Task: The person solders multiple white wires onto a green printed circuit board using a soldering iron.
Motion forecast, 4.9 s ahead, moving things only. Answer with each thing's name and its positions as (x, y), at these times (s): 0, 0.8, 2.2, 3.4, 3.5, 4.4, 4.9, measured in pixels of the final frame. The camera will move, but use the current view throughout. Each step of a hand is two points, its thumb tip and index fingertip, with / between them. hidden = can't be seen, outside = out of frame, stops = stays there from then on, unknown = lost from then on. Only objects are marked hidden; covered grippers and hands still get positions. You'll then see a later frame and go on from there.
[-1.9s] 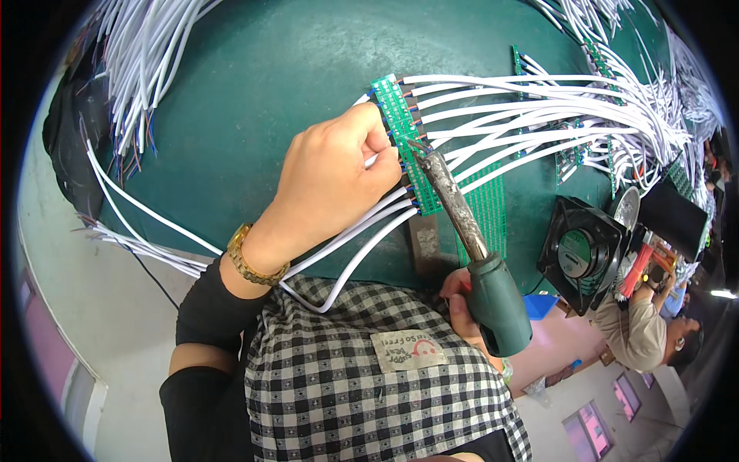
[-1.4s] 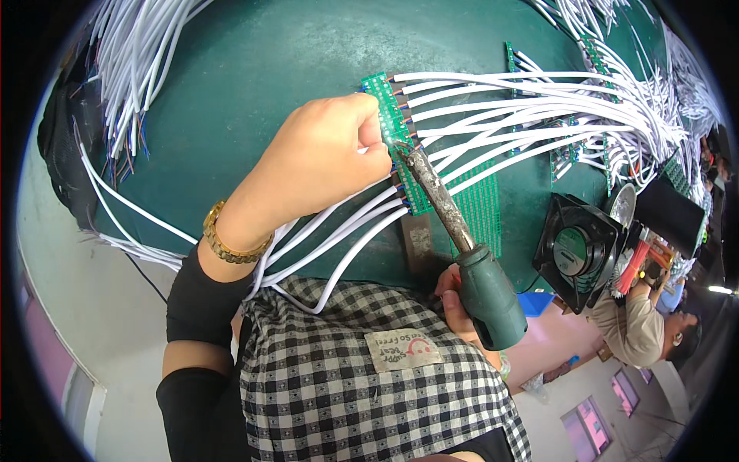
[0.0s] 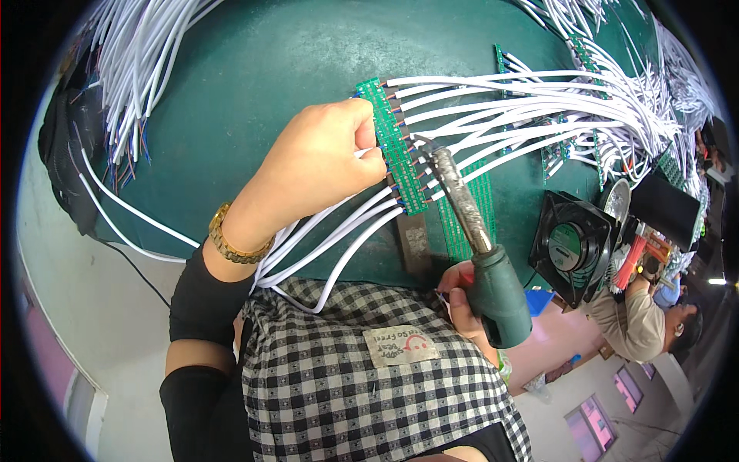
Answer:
green-handled soldering gun: (495, 281) (502, 287) (473, 295) (462, 292) (463, 294) (477, 294) (478, 296)
left hand: (366, 153)/(351, 148) (370, 152)/(358, 147) (377, 164)/(363, 167) (379, 169)/(362, 166) (382, 169)/(365, 166) (382, 167)/(366, 164) (370, 207)/(373, 196)
right hand: (436, 296)/(440, 278) (452, 314)/(463, 265) (426, 315)/(438, 277) (418, 305)/(420, 295) (418, 307)/(419, 296) (433, 316)/(444, 277) (437, 318)/(445, 277)

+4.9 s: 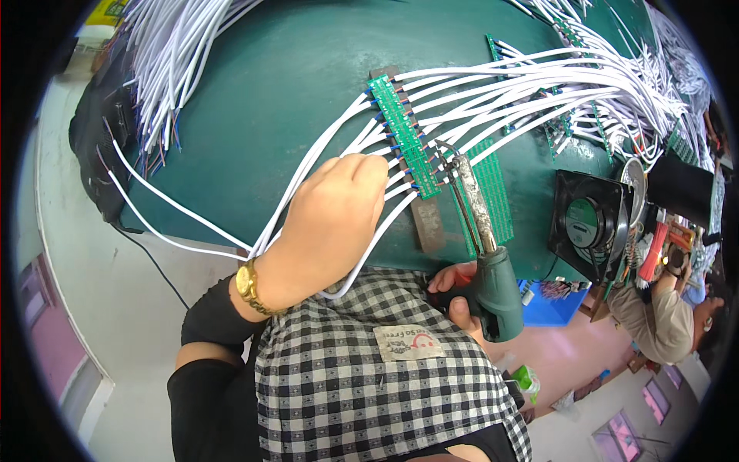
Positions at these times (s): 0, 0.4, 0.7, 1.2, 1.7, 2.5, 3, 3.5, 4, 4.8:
green-handled soldering gun: (495, 281) (497, 280) (488, 282) (475, 284) (474, 283) (486, 288) (503, 295) (506, 290) (485, 294) (495, 288)
left hand: (380, 188)/(382, 176) (378, 167)/(387, 156) (383, 161)/(384, 156) (386, 160)/(369, 163) (387, 161)/(369, 157) (388, 161)/(371, 155) (380, 174)/(376, 165) (384, 180)/(386, 169) (390, 171)/(376, 171) (389, 172)/(380, 172)
right hand: (453, 305)/(461, 264) (456, 304)/(462, 263) (442, 296)/(447, 280) (435, 298)/(442, 274) (432, 300)/(438, 276) (443, 298)/(446, 288) (461, 307)/(463, 280) (467, 308)/(472, 268) (441, 301)/(445, 289) (457, 301)/(454, 290)

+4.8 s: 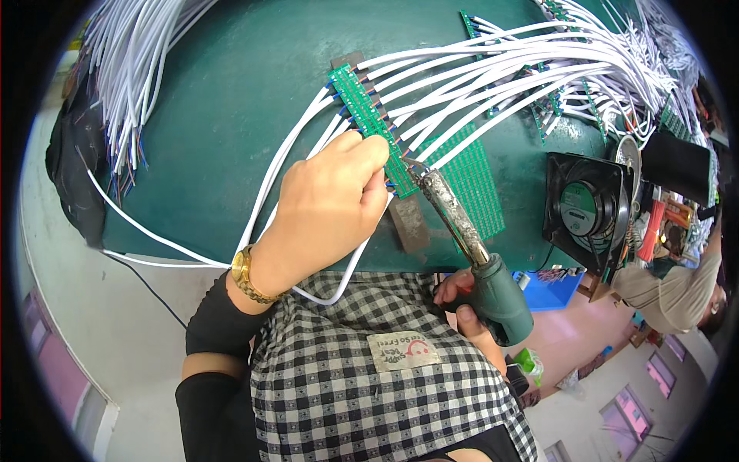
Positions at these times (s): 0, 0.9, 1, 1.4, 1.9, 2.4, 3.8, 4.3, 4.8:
green-handled soldering gun: (497, 288) (487, 292) (487, 293) (492, 299) (486, 295) (478, 291) (478, 300) (486, 301) (488, 288)
left hand: (373, 171)/(363, 173) (368, 175)/(355, 178) (369, 176)/(355, 178) (372, 176)/(358, 178) (373, 176)/(357, 179) (366, 169)/(349, 169) (374, 175)/(358, 173) (374, 173)/(358, 171) (367, 164)/(349, 161)
right hand: (456, 304)/(452, 292) (441, 311)/(444, 281) (442, 311)/(446, 283) (449, 316)/(451, 291) (441, 314)/(447, 286) (434, 303)/(447, 285) (438, 308)/(446, 286) (441, 306)/(446, 288) (446, 299)/(450, 267)

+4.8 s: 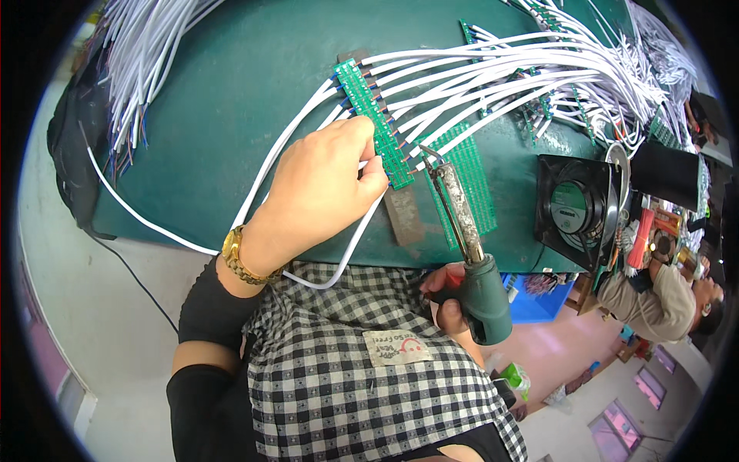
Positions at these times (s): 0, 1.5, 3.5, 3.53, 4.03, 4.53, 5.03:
green-handled soldering gun: (483, 289) (479, 287) (504, 279) (504, 280) (498, 285) (491, 289) (488, 287)
left hand: (368, 161)/(351, 157) (380, 176)/(371, 174) (344, 192)/(354, 177) (344, 192)/(355, 176) (359, 179)/(376, 171) (360, 172)/(363, 171) (370, 180)/(375, 173)
right hand: (441, 300)/(444, 268) (438, 307)/(438, 267) (475, 312)/(464, 263) (473, 312)/(463, 263) (464, 311)/(460, 260) (452, 314)/(456, 263) (447, 309)/(450, 262)

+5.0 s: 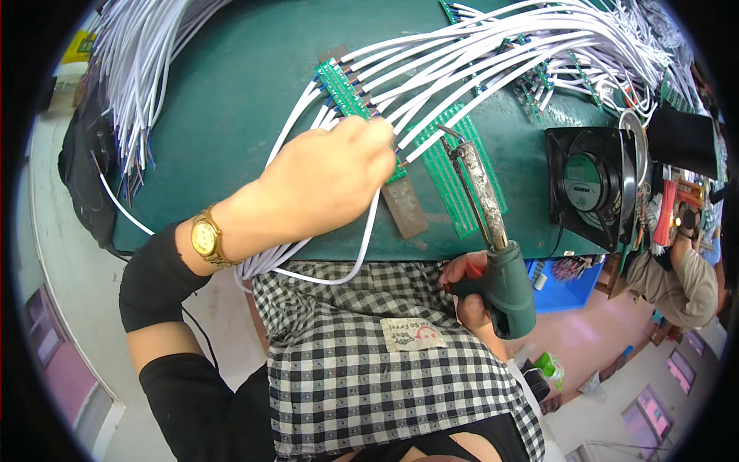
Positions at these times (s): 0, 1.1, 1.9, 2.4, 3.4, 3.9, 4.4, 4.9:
green-handled soldering gun: (507, 277) (510, 277) (510, 281) (513, 281) (512, 285) (505, 289) (505, 293) (521, 294)
left hand: (371, 173)/(375, 166) (369, 175)/(369, 170) (366, 178)/(363, 174) stops
right hand: (464, 303)/(466, 253) (469, 306)/(465, 261) (472, 307)/(476, 251) (477, 316)/(469, 268) (463, 314)/(465, 288) (462, 312)/(471, 288) (461, 313)/(472, 286) (472, 302)/(473, 292)

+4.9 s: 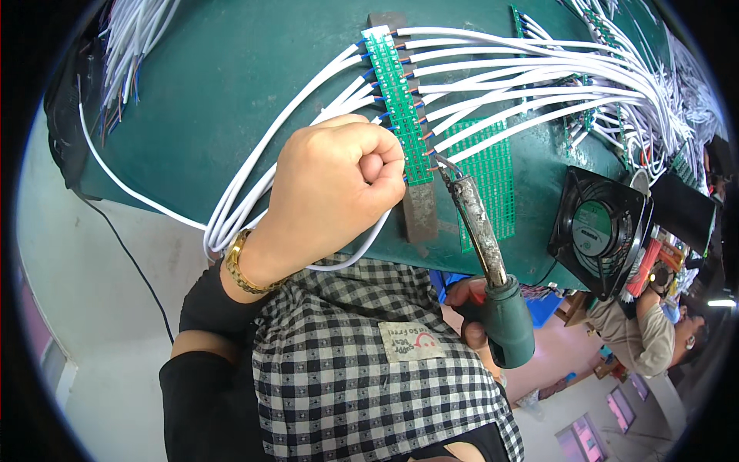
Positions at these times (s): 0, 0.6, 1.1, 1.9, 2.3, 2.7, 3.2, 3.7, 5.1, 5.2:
green-handled soldering gun: (505, 310) (521, 305) (519, 311) (503, 314) (501, 308) (499, 312) (487, 311) (518, 329) (611, 273) (611, 267)
green circuit board with white wires attached: (398, 106) (398, 106) (398, 106) (398, 106) (398, 106) (398, 106) (398, 106) (398, 106) (426, 109) (423, 116)
left hand: (385, 167)/(386, 162) (389, 165)/(390, 164) (401, 205)/(405, 178) (403, 177)/(408, 165) (406, 173)/(403, 168) (406, 169)/(393, 173) (411, 171)/(392, 167) (406, 172)/(391, 165) (367, 65)/(363, 76) (368, 64)/(365, 78)
right hand: (455, 308)/(459, 300) (487, 330)/(488, 275) (483, 335)/(486, 275) (461, 335)/(470, 283) (460, 332)/(467, 274) (459, 336)/(458, 285) (440, 326)/(446, 306) (479, 351)/(476, 293) (622, 270)/(615, 258) (620, 266)/(607, 255)

